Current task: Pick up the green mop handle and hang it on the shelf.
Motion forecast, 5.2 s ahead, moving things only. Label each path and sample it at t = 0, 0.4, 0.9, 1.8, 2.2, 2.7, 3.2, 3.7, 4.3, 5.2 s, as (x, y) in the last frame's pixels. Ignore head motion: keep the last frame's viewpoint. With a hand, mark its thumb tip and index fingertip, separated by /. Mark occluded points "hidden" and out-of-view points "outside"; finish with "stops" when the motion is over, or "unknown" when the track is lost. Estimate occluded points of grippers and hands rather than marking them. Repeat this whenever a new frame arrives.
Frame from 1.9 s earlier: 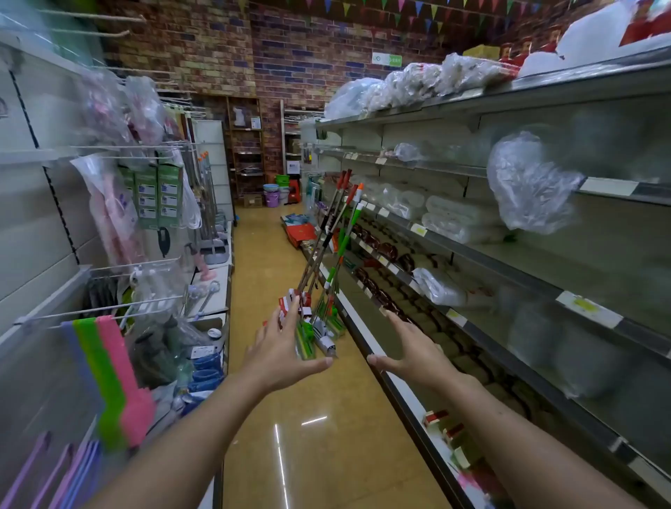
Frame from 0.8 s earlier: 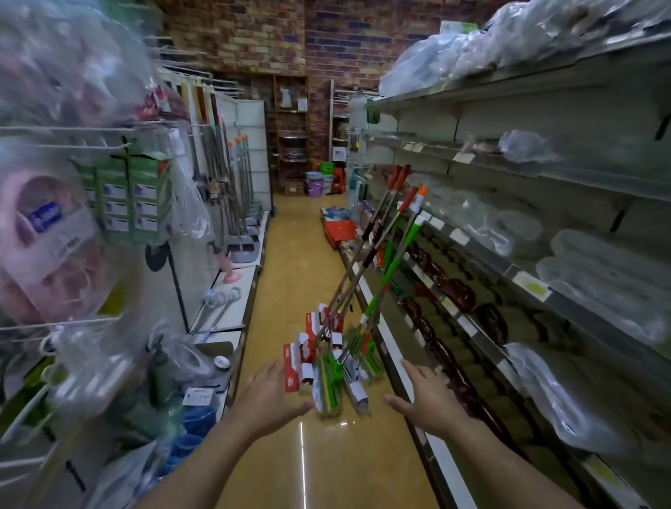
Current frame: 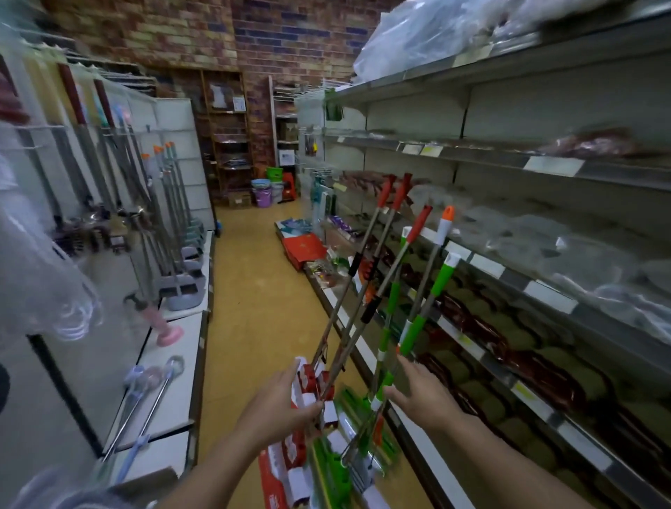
green mop with white-tipped handle: (392, 369) (392, 369) (392, 369) (392, 369) (427, 355) (414, 342) (391, 309) (350, 288) (277, 248) (250, 206)
left hand: (328, 400)/(300, 350) (376, 316)/(358, 274) (388, 315)/(390, 283) (422, 330)/(422, 311) (426, 331)/(426, 326) (408, 318)/(411, 306) (390, 265)/(388, 255) (349, 245)/(345, 237) (279, 211)/(273, 207) (247, 182)/(247, 179)
right hand: (380, 383)/(397, 349) (395, 309)/(419, 287) (399, 297)/(430, 289) (422, 292)/(446, 293) (434, 284)/(428, 293) (407, 269)/(409, 281) (373, 211)/(376, 227) (328, 187)/(332, 201) (257, 153)/(259, 168) (236, 149)/(234, 156)

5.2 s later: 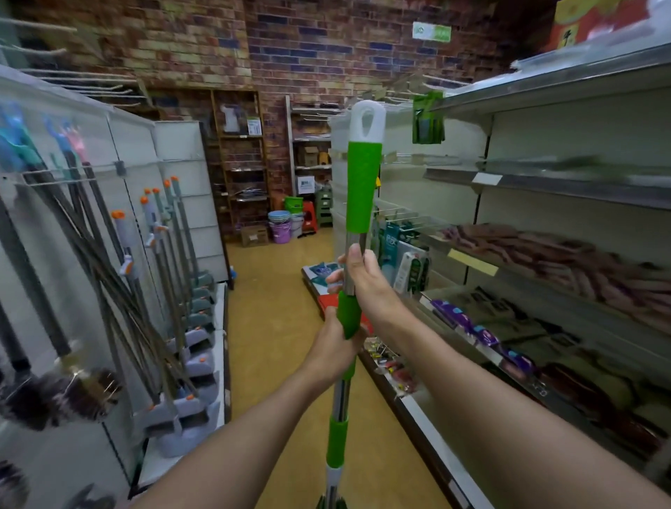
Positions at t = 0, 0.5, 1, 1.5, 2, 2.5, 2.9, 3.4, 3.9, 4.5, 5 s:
green mop with white-tipped handle: (346, 352) (323, 245) (309, 220) (299, 199) (296, 189) (294, 179) (303, 173) (317, 162) (323, 154) (325, 148) (329, 148)
left hand: (368, 328)/(361, 311) (335, 239)/(324, 226) (318, 214)/(315, 210) (309, 195)/(310, 191) (303, 189)/(303, 187) (302, 183)/(303, 183) (311, 176)/(312, 171) (326, 165)/(326, 163) (333, 157)/(334, 155) (335, 152)/(335, 151) (339, 152)/(340, 150)
right hand: (350, 242)/(338, 260) (320, 181)/(315, 195) (303, 172)/(303, 182) (298, 165)/(299, 171) (294, 165)/(294, 169) (293, 161)/(294, 165) (306, 158)/(307, 163) (321, 143)/(323, 149) (327, 135)/(329, 139) (329, 131)/(331, 136) (332, 131)/(333, 136)

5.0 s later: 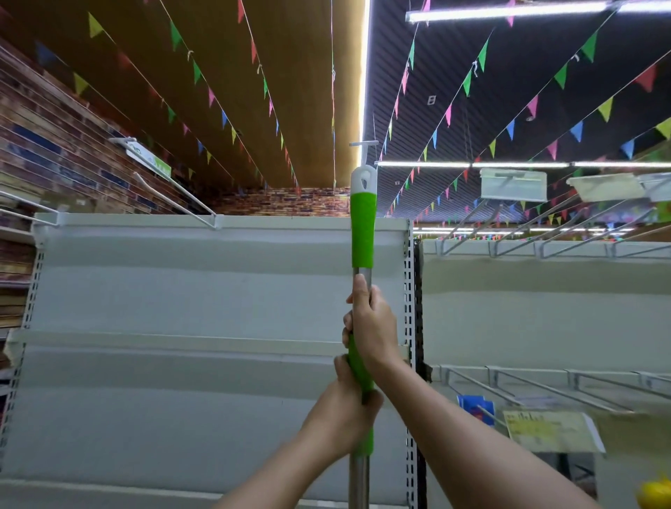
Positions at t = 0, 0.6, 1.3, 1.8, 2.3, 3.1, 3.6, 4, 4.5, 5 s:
green mop with white-tipped handle: (361, 373) (359, 372) (358, 376) (360, 383) (360, 376) (359, 380) (362, 374) (362, 372) (361, 370) (363, 406)
left hand: (375, 380)/(361, 368) (378, 373)/(365, 358) (374, 377)/(362, 363) (371, 385)/(361, 368) (371, 383)/(359, 366) (370, 372)/(346, 340) (367, 362)/(348, 328) (367, 358)/(349, 328) (367, 360)/(347, 329) (360, 380)/(346, 335)
right hand: (357, 274)/(348, 302) (356, 276)/(347, 302) (354, 284)/(346, 309) (353, 293)/(346, 317) (352, 293)/(348, 315) (351, 322)/(362, 297) (353, 319)/(364, 293) (351, 317)/(362, 293) (352, 317)/(363, 296) (354, 355)/(365, 320)

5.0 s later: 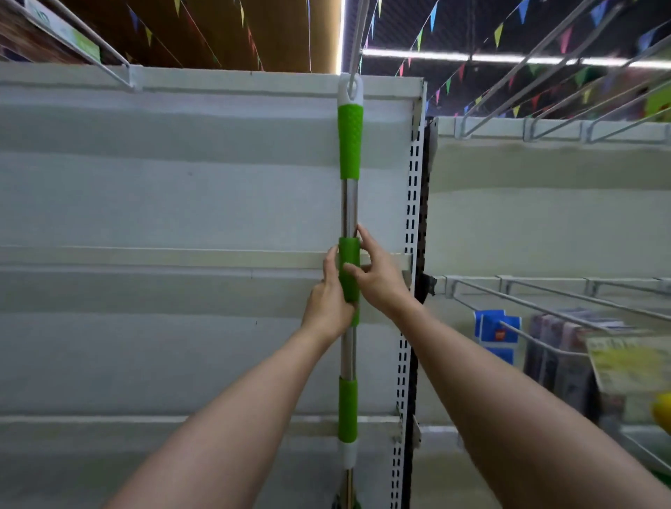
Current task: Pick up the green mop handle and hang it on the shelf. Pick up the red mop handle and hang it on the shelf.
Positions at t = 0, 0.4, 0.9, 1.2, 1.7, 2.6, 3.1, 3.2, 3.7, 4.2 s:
green mop with white-tipped handle: (349, 320) (346, 327) (347, 343) (347, 343) (347, 343) hidden hidden hidden hidden hidden
left hand: (350, 295)/(332, 241) (345, 322)/(339, 259) (324, 404)/(307, 344) (327, 456)/(304, 379) outside unknown
right hand: (344, 265)/(357, 222) (345, 285)/(362, 233) (346, 386)/(350, 345) (339, 443)/(351, 378) outside unknown

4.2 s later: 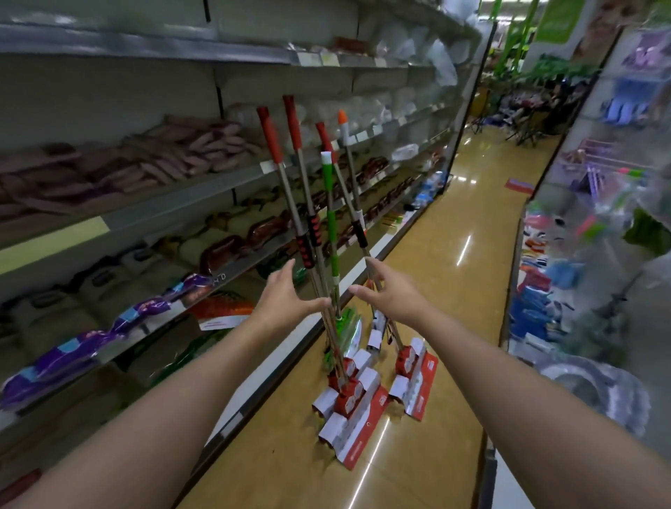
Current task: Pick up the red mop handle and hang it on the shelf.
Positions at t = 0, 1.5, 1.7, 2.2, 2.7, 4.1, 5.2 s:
red-handled mop with black grip: (308, 262) (290, 240) (289, 235) (301, 236) (314, 241) hidden hidden
left hand: (333, 298)/(293, 254) (302, 214)/(280, 214) (295, 201)/(290, 198) (309, 212)/(318, 210) (321, 204)/(334, 202) unknown
right hand: (347, 284)/(366, 253) (279, 169)/(275, 179) (278, 162)/(273, 180) (298, 162)/(297, 182) (313, 136)/(315, 163) unknown

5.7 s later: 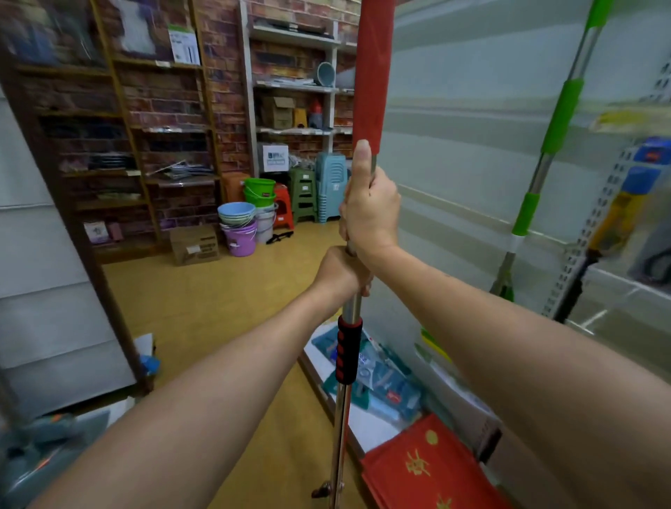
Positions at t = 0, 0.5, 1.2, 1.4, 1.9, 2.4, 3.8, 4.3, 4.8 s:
red-handled mop with black grip: (353, 299) (314, 215) (341, 170) (353, 161) (378, 135) (393, 112) (401, 91) (399, 94) (398, 97)
left hand: (359, 269)/(370, 272) (326, 204)/(326, 203) (358, 174)/(352, 173) (368, 160)/(364, 158) (394, 139)/(386, 142) (407, 108)/(412, 114) (410, 93)/(413, 100) (409, 94)/(412, 102) (407, 99)/(412, 107)
right hand: (355, 140)/(345, 186) (312, 118)/(310, 147) (344, 100)/(345, 125) (357, 89)/(358, 115) (374, 72)/(380, 93) (387, 45)/(391, 67) (394, 35)/(396, 58) (391, 36)/(396, 60) (394, 42)/(396, 66)

